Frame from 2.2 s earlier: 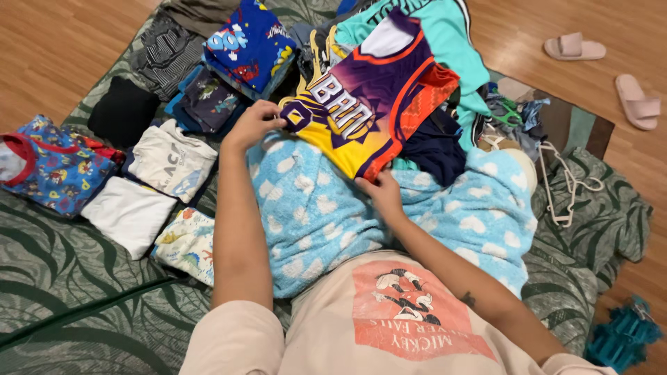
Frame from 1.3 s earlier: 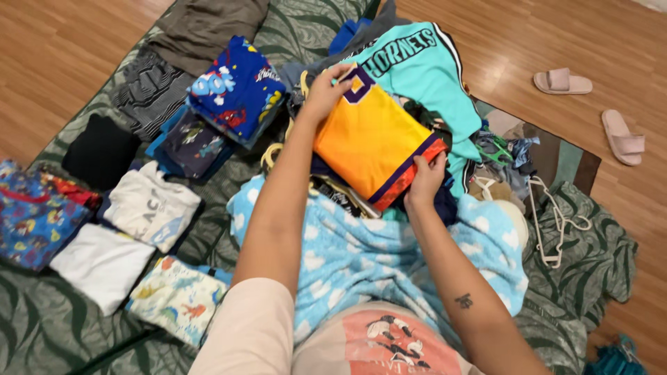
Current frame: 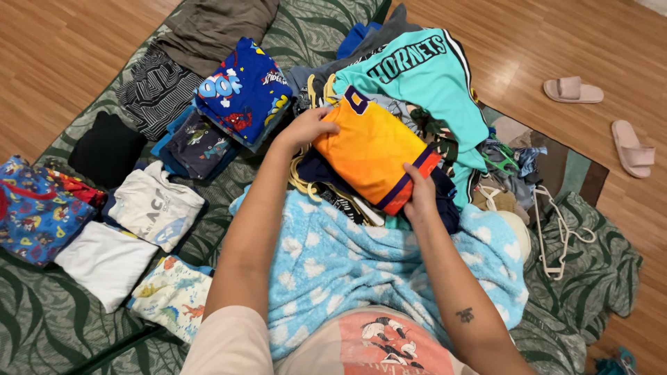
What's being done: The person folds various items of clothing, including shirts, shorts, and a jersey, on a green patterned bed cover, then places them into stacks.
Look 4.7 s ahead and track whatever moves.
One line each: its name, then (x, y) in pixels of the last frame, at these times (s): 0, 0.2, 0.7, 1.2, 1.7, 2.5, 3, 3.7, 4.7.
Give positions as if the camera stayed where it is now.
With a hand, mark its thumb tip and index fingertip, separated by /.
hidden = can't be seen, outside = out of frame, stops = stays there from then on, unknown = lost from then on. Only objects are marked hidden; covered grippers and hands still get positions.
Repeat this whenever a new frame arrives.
orange and purple basketball jersey: (375, 149) (374, 145) (338, 76) outside (309, 20) stops
navy shorts with blue stripes: (401, 198) (401, 198) (401, 198) (401, 198) (401, 198) (378, 179) (389, 179) (386, 183) (402, 186)
black clothes hanger: hidden hidden hidden hidden hidden hidden hidden (403, 180) (498, 113)
left hand: (335, 129)/(341, 121) (324, 122)/(336, 113) (287, 92)/(292, 46) (304, 43)/(282, 12) (317, 54)/(307, 44) (364, 168)/(364, 149) (384, 165)/(392, 153) (364, 145)/(372, 133) (405, 175)/(417, 162)
right hand: (407, 166)/(408, 156) (412, 144)/(408, 132) (380, 63)/(368, 59) outside (368, 33)/(363, 30) (399, 150)/(400, 140) (395, 195)/(399, 191) (406, 186)/(416, 193) (513, 167)/(491, 182)

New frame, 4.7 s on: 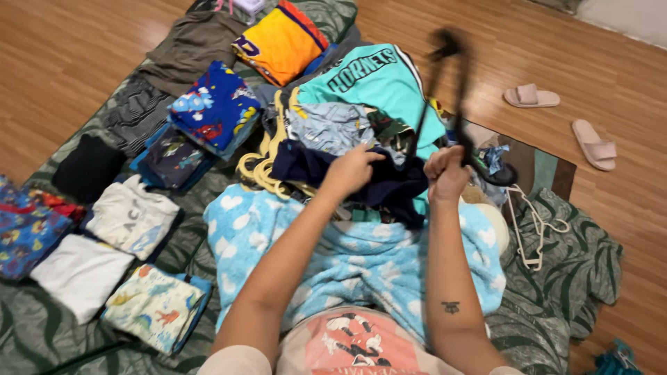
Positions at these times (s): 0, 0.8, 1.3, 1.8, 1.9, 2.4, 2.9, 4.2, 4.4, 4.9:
navy shorts with blue stripes: (367, 179) (434, 155) (442, 165) (459, 171) (455, 169) (471, 170) (398, 195) (393, 162) (392, 176) (354, 195)
black clothes hanger: (448, 106) (615, 142) (584, 142) (545, 215) (539, 222) stops
left hand: (369, 169)/(380, 157) (480, 159)/(489, 142) (523, 163)/(548, 152) (529, 171)/(551, 167) (529, 170)/(550, 168) (480, 151)/(485, 147) (416, 163)/(423, 166) (391, 153)/(398, 150) (339, 154)/(344, 150) (407, 184)/(413, 188)
right hand: (461, 148)/(447, 167) (521, 155)/(507, 155) (549, 180)/(557, 181) (549, 244)/(564, 243) (538, 231)/(558, 230) (489, 146)/(501, 136) (377, 203)/(368, 202) (420, 182)/(409, 183) (447, 170)/(436, 164) (404, 168)/(406, 164)

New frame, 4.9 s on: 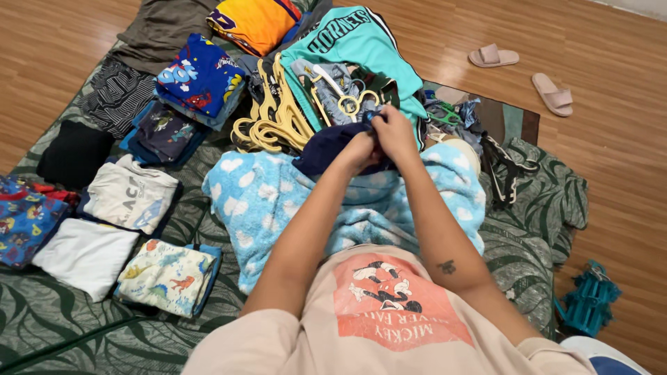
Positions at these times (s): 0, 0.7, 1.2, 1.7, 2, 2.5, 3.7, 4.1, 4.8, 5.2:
navy shorts with blue stripes: (336, 149) (345, 149) (351, 153) (371, 121) (338, 127) (372, 113) (390, 97) (354, 124) (331, 118) (291, 122)
left hand: (383, 134)/(389, 138) (369, 121)/(381, 122) (372, 106)/(387, 105) (342, 95)/(316, 70) (371, 90)/(361, 65) (319, 68)/(330, 71) (348, 71)/(345, 66) (325, 110)/(279, 85) (280, 137)/(263, 118) (233, 125)/(213, 120)
right hand: (378, 116)/(380, 115) (367, 134)/(369, 127) (374, 141)/(362, 140) (423, 94)/(418, 89) (380, 102)/(373, 89) (422, 107)/(425, 102) (434, 105)/(448, 103) (331, 178)/(330, 166) (277, 125)/(273, 110) (323, 152)/(323, 134)

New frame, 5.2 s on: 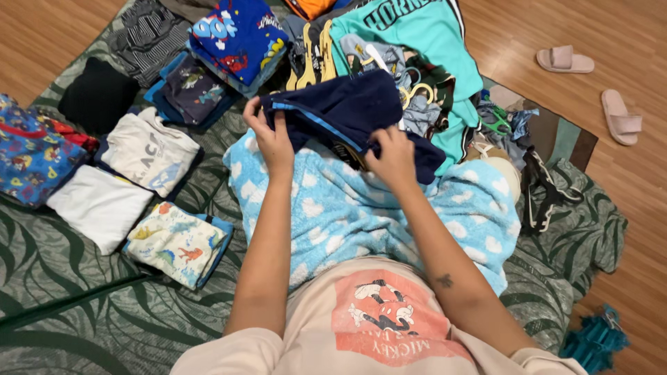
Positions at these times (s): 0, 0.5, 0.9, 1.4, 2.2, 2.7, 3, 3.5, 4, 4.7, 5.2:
navy shorts with blue stripes: (342, 115) (328, 119) (313, 111) (301, 122) (301, 125) (302, 123) (299, 123) (305, 121) (371, 131) (356, 144) (342, 135)
left hand: (280, 107)/(260, 97) (246, 115)/(232, 108) (239, 119)/(231, 118) (215, 142)/(211, 141) (214, 142)/(212, 140) (218, 164)/(209, 134) (232, 156)/(229, 136) (226, 143)/(222, 126) (281, 95)/(268, 81) (279, 128)/(265, 114) (397, 140)/(386, 131)
right hand: (368, 152)/(373, 134) (424, 137)/(422, 126) (376, 98)/(360, 98) (382, 113)/(394, 99) (403, 92)/(406, 99) (345, 139)/(352, 137) (369, 106)/(370, 99) (344, 144)/(359, 151) (449, 86)/(443, 90) (425, 118)/(422, 119) (406, 128)/(398, 125)

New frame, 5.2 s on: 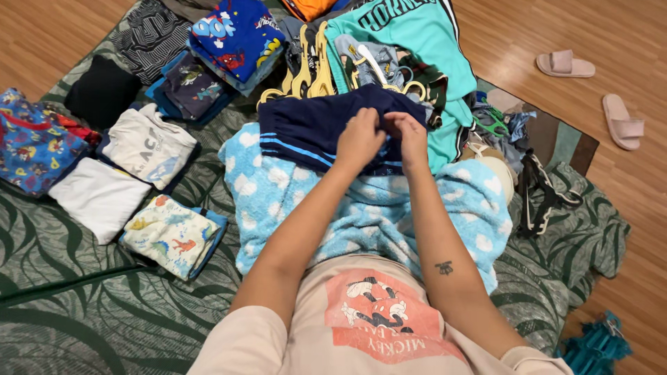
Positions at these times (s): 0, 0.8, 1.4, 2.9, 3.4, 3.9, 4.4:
navy shorts with blue stripes: (333, 130) (347, 130) (350, 131) (362, 135) (355, 131) (348, 134) (340, 135)
left hand: (387, 134)/(376, 126) (344, 121)/(345, 121) (348, 128)/(346, 126) (379, 96)/(388, 90) (350, 95)/(349, 78) (279, 117)/(258, 122) (271, 112)/(260, 107)
right hand: (396, 124)/(389, 121) (409, 140)/(403, 123) (428, 140)/(435, 144) (445, 109)/(435, 109) (428, 152)/(429, 158) (429, 144)/(437, 141) (374, 89)/(381, 84)

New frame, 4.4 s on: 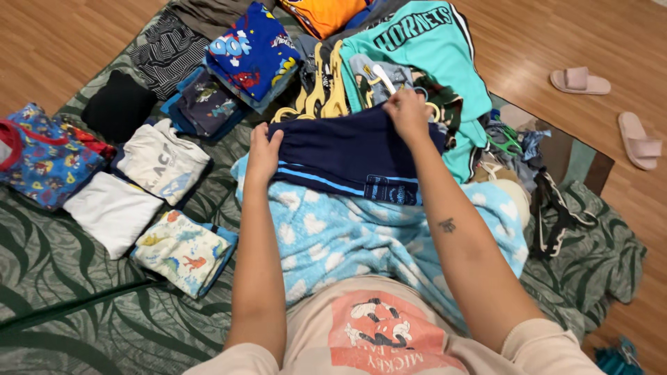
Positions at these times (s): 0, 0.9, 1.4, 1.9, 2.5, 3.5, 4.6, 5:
navy shorts with blue stripes: (349, 154) (348, 153) (401, 154) (408, 152) (406, 158) (402, 157) (382, 162) (395, 116)
left hand: (280, 131)/(269, 125) (273, 128)/(266, 128) (339, 119)/(347, 124) (368, 143)/(362, 141) (382, 120)/(378, 113) (391, 118)/(392, 118) (351, 126)/(371, 140) (377, 137)/(385, 121)
right hand: (384, 108)/(391, 104) (413, 159)/(428, 146) (361, 154)/(378, 136) (444, 164)/(427, 152) (414, 184)/(405, 180) (380, 192)/(377, 194) (395, 191)/(404, 185) (428, 154)/(410, 140)

